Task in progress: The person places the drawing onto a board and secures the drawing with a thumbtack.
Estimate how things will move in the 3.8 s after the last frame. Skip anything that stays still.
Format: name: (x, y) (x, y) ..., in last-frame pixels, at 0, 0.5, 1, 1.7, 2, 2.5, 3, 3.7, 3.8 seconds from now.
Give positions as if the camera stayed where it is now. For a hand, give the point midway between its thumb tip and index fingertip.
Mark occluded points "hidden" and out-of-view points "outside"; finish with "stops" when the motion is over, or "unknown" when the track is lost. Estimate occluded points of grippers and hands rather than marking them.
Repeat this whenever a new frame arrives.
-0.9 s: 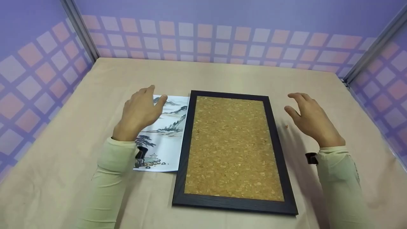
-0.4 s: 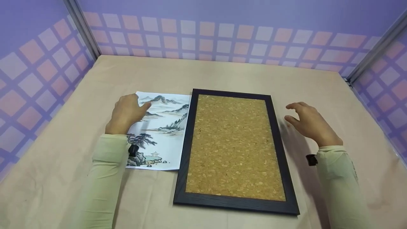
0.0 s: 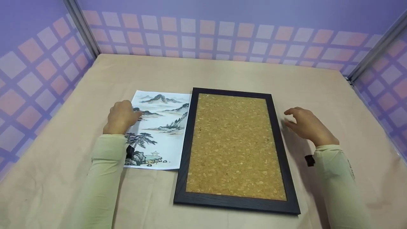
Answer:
landscape drawing on white paper: (158, 128) (158, 128) (157, 128) (157, 127) (154, 126) (145, 114) (139, 91) (143, 90) (145, 91)
small thumbtack: hidden hidden hidden (286, 124) (287, 125) (287, 122) (288, 111) (239, 124) (232, 121)
left hand: (136, 111) (135, 114) (134, 115) (125, 115) (121, 116) (114, 100) (102, 84) stops
right hand: (281, 116) (281, 120) (281, 123) (285, 124) (285, 124) (284, 122) (286, 111) (237, 124) (230, 121)

